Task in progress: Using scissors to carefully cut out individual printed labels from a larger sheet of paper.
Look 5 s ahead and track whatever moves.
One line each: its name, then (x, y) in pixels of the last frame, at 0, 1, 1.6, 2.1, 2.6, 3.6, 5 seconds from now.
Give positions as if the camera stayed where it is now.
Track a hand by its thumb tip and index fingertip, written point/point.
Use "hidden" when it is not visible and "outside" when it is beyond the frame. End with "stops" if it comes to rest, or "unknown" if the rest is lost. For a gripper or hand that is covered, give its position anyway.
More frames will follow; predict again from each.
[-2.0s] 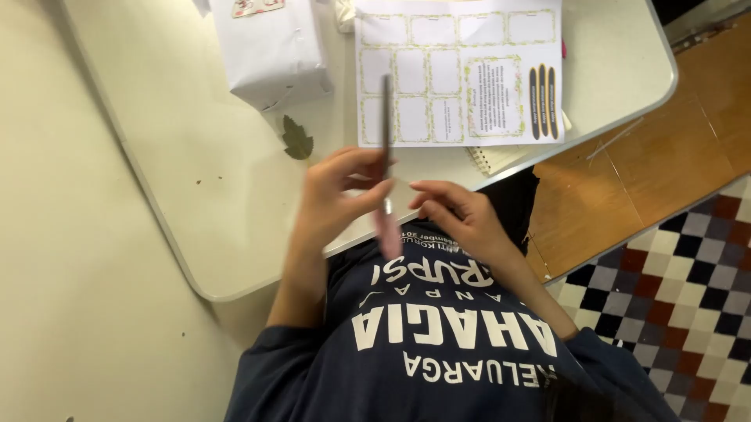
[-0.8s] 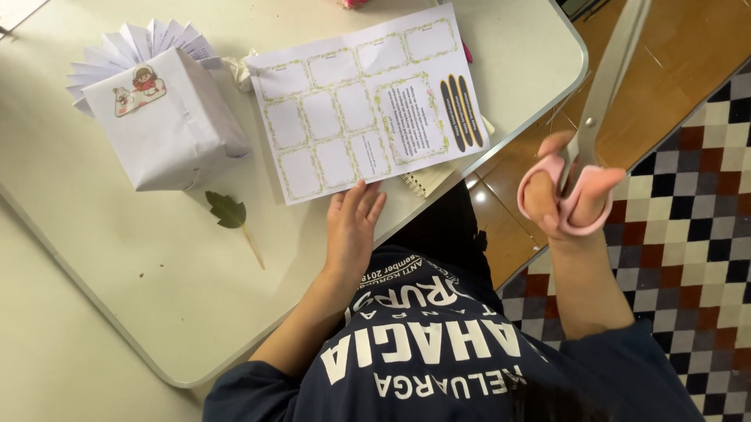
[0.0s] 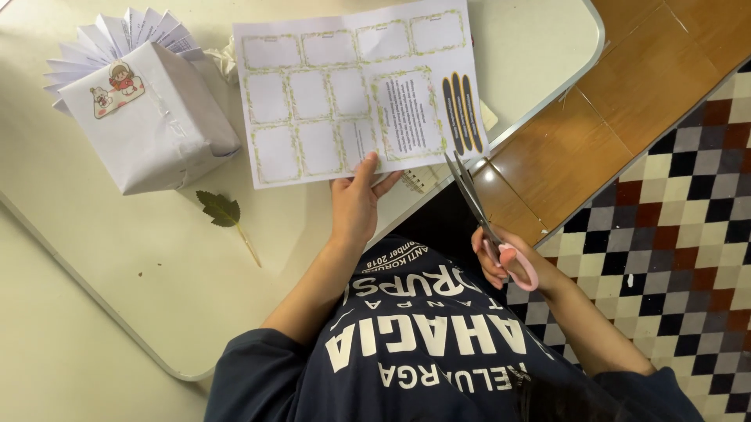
pink-handled scissors: (488, 227) (468, 229) (472, 225) (471, 218) (469, 213) (463, 212) (449, 218)
printed sheet of floral labels: (364, 94) (256, 106) (270, 116) (271, 107) (280, 98) (258, 100) (240, 99)
left hand: (376, 152)/(371, 142) (335, 205)/(319, 177) (342, 223)/(335, 198) (345, 208)/(327, 178) (348, 208)/(335, 180) (331, 204)/(317, 173) (318, 211)/(298, 201)
right hand: (511, 253)/(473, 249) (480, 298)/(441, 240) (488, 291)/(450, 246) (487, 283)/(446, 237) (487, 275)/(444, 233) (475, 278)/(446, 242) (459, 284)/(436, 245)

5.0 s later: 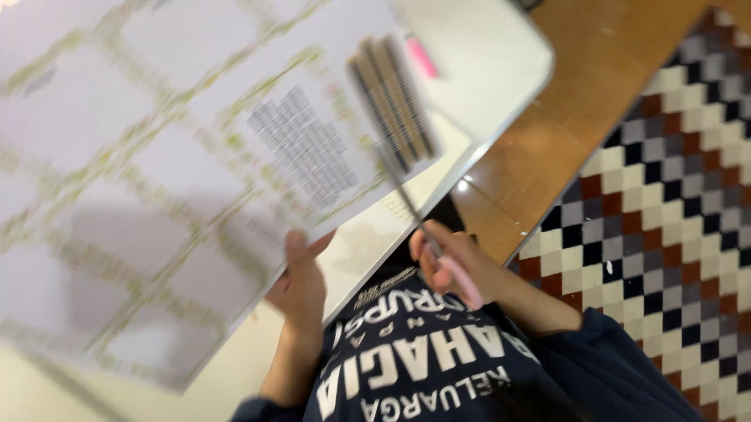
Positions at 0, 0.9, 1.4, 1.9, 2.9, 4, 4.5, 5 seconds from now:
pink-handled scissors: (424, 230) (431, 216) (430, 218) stops
printed sheet of floral labels: (205, 147) (227, 131) (226, 138) (224, 138) (224, 137) (225, 137) (226, 137) (239, 132)
left hand: (297, 245)/(276, 238) (307, 216)/(279, 193) (307, 228)/(277, 203) (306, 226)/(276, 198) (307, 226)/(273, 198) (306, 227)/(276, 199) (307, 228)/(280, 200) (322, 232)/(298, 210)
right hand: (444, 290)/(417, 258) (448, 272)/(425, 250) (450, 276)/(428, 251) (448, 276)/(428, 253) (448, 278)/(427, 254) (447, 279)/(429, 256) (445, 277)/(426, 255) (439, 279)/(424, 256)

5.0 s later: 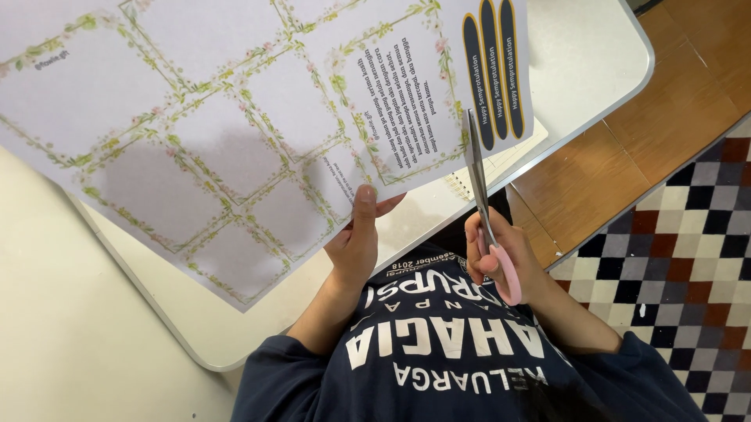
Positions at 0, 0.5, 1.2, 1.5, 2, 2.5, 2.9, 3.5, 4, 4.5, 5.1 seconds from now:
pink-handled scissors: (485, 211) (483, 208) (483, 207) (483, 206) (484, 202) (486, 195) (487, 176) (487, 175) (487, 176) (485, 179) (486, 156)
printed sheet of floral labels: (309, 86) (304, 83) (302, 81) (303, 83) (309, 82) (319, 90) (331, 98) (332, 101) (330, 101) (332, 107) (340, 110)
left hand: (368, 200)/(349, 174) (361, 193)/(343, 161) (360, 192)/(345, 161) (364, 194)/(342, 161) (365, 193)/(345, 161) (373, 202)/(364, 177) (381, 208)/(376, 184) (379, 211)/(377, 186) (377, 206)/(376, 178) (378, 210)/(376, 182) (384, 214)/(381, 192)
right hand: (483, 268)/(467, 244) (482, 264)/(470, 242) (476, 258)/(470, 244) (475, 256)/(471, 244) (471, 246)/(469, 238) (490, 253)/(468, 230) (488, 236)/(470, 215) (477, 228)/(471, 216) (472, 224)/(469, 217) (474, 231)/(468, 222) (474, 211)/(465, 204)

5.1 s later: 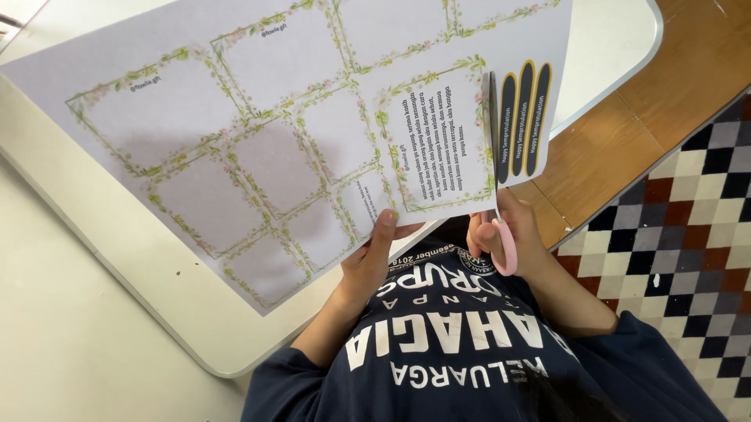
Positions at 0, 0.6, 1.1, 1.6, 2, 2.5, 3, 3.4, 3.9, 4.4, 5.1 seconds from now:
pink-handled scissors: (495, 178) (494, 176) (493, 171) (497, 183) (489, 161) (617, 140) (649, 139) (579, 199) (582, 245) (513, 264) (525, 270)
printed sheet of floral labels: (358, 115) (356, 115) (357, 120) (367, 120) (353, 105) (316, 40) (411, 120) (428, 139) (427, 138) (425, 135) (432, 116)
left hand: (388, 220)/(387, 199) (387, 218)/(391, 197) (394, 219)/(388, 192) (381, 230)/(385, 206) (387, 205)/(384, 182) (358, 165)/(349, 136) (353, 185)/(361, 166) (377, 156)/(324, 119) (375, 180)/(358, 147) (397, 195)/(386, 161) (408, 193)/(391, 151)
right hand: (478, 230)/(469, 221) (472, 221)/(475, 228) (478, 227)/(468, 218) (470, 233)/(465, 222) (474, 217)/(469, 214) (579, 185)/(583, 144) (573, 156)/(606, 145) (529, 211)/(549, 205) (568, 294)/(552, 258) (521, 296)/(502, 280) (536, 304)/(513, 287)

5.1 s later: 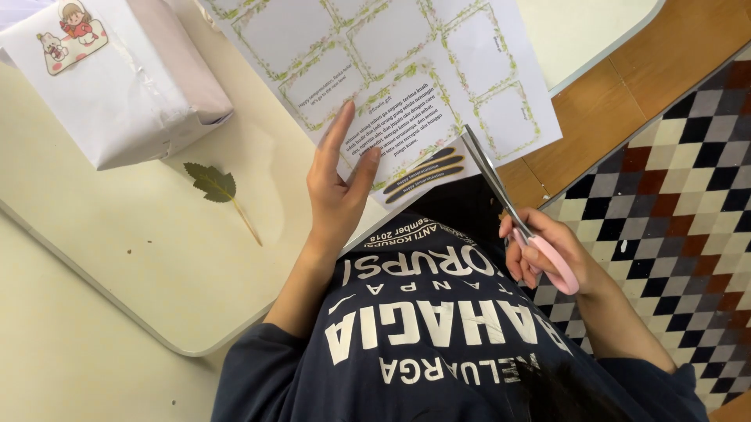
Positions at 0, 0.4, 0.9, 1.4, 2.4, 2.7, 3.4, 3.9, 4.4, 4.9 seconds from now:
pink-handled scissors: (513, 213) (489, 194) (483, 176) (478, 173) (475, 168) stops
left hand: (374, 151)/(346, 107) (372, 136)/(347, 89) (367, 137)/(337, 91) stops
right hand: (523, 250)/(501, 232) (506, 224)/(473, 210) (503, 201)/(469, 196) (494, 198)/(465, 194) (479, 198)/(465, 192) (478, 198)/(465, 192) (475, 197)/(464, 190) stops

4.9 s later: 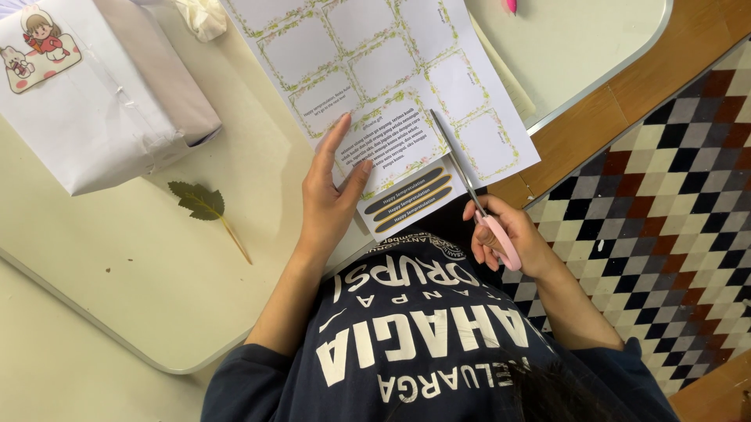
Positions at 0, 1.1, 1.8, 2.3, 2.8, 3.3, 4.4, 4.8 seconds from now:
pink-handled scissors: (472, 195) (486, 213) (472, 204) (466, 197) stops
printed sheet of floral labels: (381, 77) (380, 82) (377, 100) (389, 103) stops
left hand: (367, 164)/(343, 119) (367, 166)/(341, 120) (370, 188)/(345, 140) (377, 192)/(356, 144) (383, 197)/(360, 147) stops
right hand: (472, 227)/(464, 216) (495, 238)/(470, 235) (472, 232)/(458, 224) (463, 228)/(449, 211) stops

